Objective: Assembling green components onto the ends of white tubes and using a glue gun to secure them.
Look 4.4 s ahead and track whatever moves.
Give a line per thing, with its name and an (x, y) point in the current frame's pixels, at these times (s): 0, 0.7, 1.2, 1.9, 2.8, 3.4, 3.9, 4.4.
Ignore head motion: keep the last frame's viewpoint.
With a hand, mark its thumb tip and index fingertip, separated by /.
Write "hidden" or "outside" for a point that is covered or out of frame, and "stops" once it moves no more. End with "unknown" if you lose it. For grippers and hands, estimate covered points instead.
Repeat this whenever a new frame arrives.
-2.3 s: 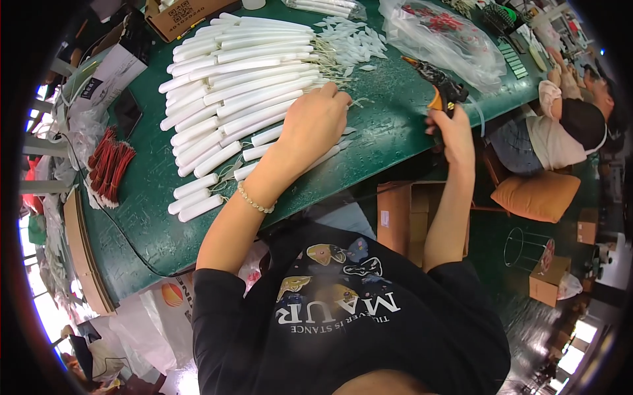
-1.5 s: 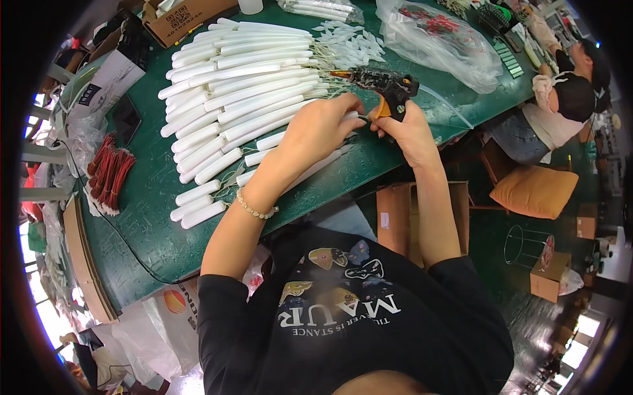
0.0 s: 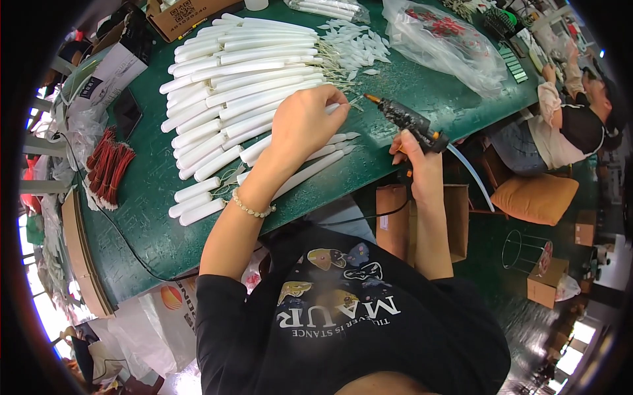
black hot glue gun: (410, 122) (406, 124) (407, 123) (446, 93) stops
translucent flame-shaped cap: hidden hidden hidden hidden (374, 93) (371, 107) (371, 111) (365, 115)
right hand: (404, 131)/(397, 134) (396, 130)/(395, 132) (397, 130)/(396, 132) (449, 90)/(442, 108) (374, 97)/(373, 96) (374, 105)/(364, 102) (376, 110)/(365, 104) (371, 115)/(360, 108)

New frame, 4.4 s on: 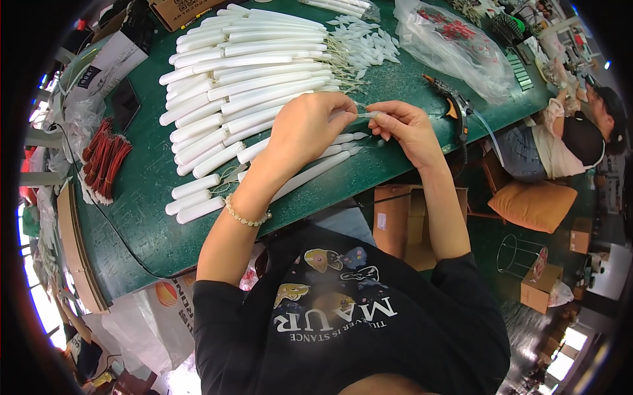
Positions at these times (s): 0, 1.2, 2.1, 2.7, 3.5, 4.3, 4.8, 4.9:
white wired candle tube: (255, 150) (258, 149) (261, 147) (260, 147) (256, 148) (269, 135) (298, 124) (298, 123)
left hand: (350, 115)/(346, 111) (352, 118)/(350, 113) (354, 118)/(353, 114) (352, 117)/(350, 113) (347, 113)/(349, 105) (354, 125)/(351, 115) (369, 128)/(360, 122) (369, 127)/(360, 121)
right hand: (379, 116)/(367, 108) (378, 117)/(368, 109) (376, 119)/(366, 112) (375, 118)/(365, 112) (375, 114)/(367, 108) (371, 116)/(366, 113) (383, 111)/(379, 112) (383, 111)/(380, 112)

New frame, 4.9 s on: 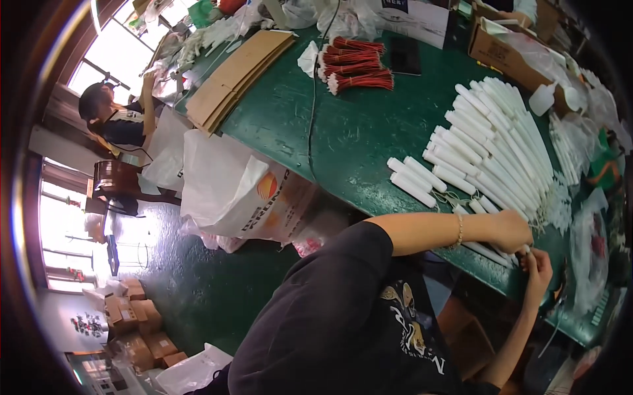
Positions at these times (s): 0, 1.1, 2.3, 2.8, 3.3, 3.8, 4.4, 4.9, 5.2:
white wired candle tube: (490, 206) (486, 202) (530, 250) stops
white wired candle tube: hidden hidden (486, 178) (481, 182) (480, 184) (483, 192) stops
left hand: (520, 253)/(517, 245) (514, 247)/(514, 240) (511, 215)/(513, 214) (505, 215)/(509, 214) (505, 214)/(509, 213) (517, 235)/(525, 232) (525, 240)/(526, 235) (522, 242)/(521, 237) (526, 238)/(523, 231)
right hand: (532, 252)/(529, 251) (525, 251)/(529, 254) (536, 228)/(540, 222) (535, 237)/(538, 236) (536, 244)/(539, 242) (533, 247)/(535, 245) (532, 247)/(534, 242) (556, 292)/(556, 303) (554, 295)/(551, 300)

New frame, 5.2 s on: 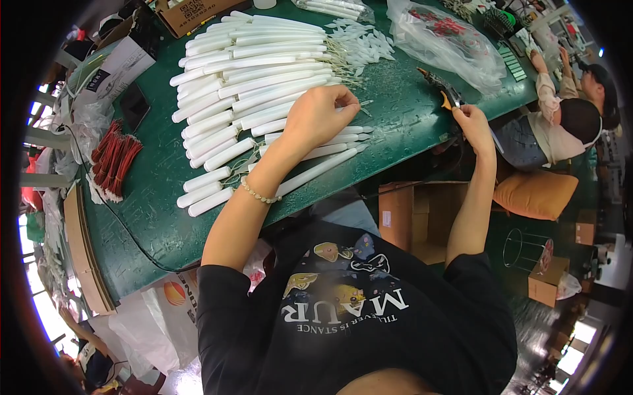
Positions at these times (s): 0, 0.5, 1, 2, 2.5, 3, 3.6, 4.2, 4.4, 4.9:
black hot glue gun: (447, 93) (400, 79) (405, 80) (407, 113) (408, 114) (408, 114) (439, 84) stops
translucent flame-shaped cap: hidden hidden hidden hidden hidden hidden hidden (369, 77) (382, 82) (380, 102)
right hand: (452, 107)/(456, 112) (386, 94)/(389, 88) (389, 93)/(392, 83) (399, 122)/(398, 127) (401, 122)/(399, 128) (401, 122)/(398, 127) (449, 82)/(449, 100) (375, 76)/(375, 68) (383, 86)/(384, 78) (384, 104)/(383, 97)

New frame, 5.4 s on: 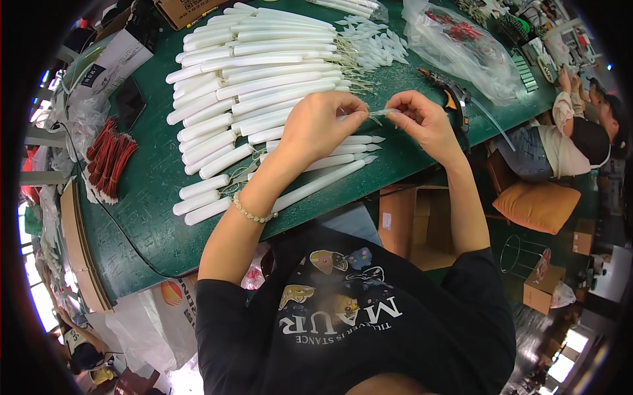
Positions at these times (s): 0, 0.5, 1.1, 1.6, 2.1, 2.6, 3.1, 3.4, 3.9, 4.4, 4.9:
white wired candle tube: (269, 134) (269, 134) (268, 135) (268, 135) (268, 136) (269, 136) (270, 138) (270, 138) (357, 138) stops
white wired candle tube: hidden hidden (267, 124) (267, 124) (267, 124) (267, 124) (267, 124) (267, 124) (262, 123) (282, 127) (277, 126)
translucent flame-shaped cap: (386, 113) (376, 114) (374, 114) (370, 114) (370, 117) (368, 116) (367, 121) (365, 121) (375, 137) stops
left hand: (362, 114)/(357, 110) (360, 115)/(356, 111) (355, 122)/(353, 109) (358, 121)/(353, 114) (359, 125)/(355, 116) (358, 124)/(354, 116) (356, 129)/(352, 120) (355, 130)/(352, 120) (337, 109)/(333, 104) (362, 117)/(360, 111) (367, 113)/(362, 108)
right hand: (390, 116)/(388, 105) (383, 116)/(380, 109) (382, 113)/(379, 106) (379, 113)/(374, 108) (377, 115)/(373, 112) (373, 117)/(370, 113) (370, 125)/(378, 119) (370, 125)/(375, 120) (378, 118)/(384, 112) (381, 113)/(383, 108) (383, 112)/(383, 106)

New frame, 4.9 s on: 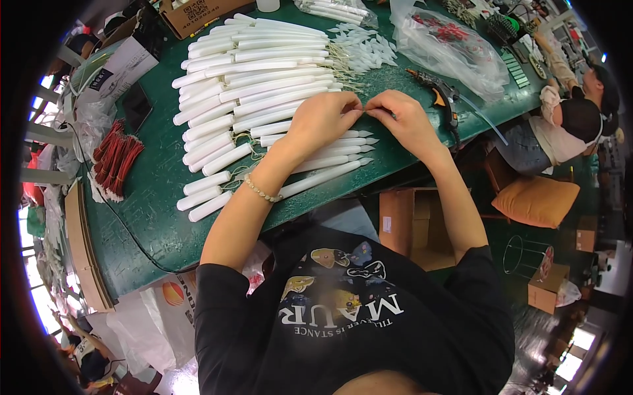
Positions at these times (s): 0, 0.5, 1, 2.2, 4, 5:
black hot glue gun: (441, 94) (441, 94) (437, 88) (410, 118) hidden (436, 98)
translucent flame-shaped cap: hidden hidden hidden hidden (391, 64) (376, 110)
left hand: (358, 113)/(354, 108) (355, 109)/(351, 106) (354, 104)/(349, 104) (351, 97)/(346, 99) (355, 107)/(353, 107) (355, 114)/(353, 111)
right hand: (373, 111)/(373, 106) (441, 109)/(459, 112) (430, 119)/(429, 90) (401, 128)/(402, 128) (394, 61)/(398, 60) (382, 108)/(375, 103)

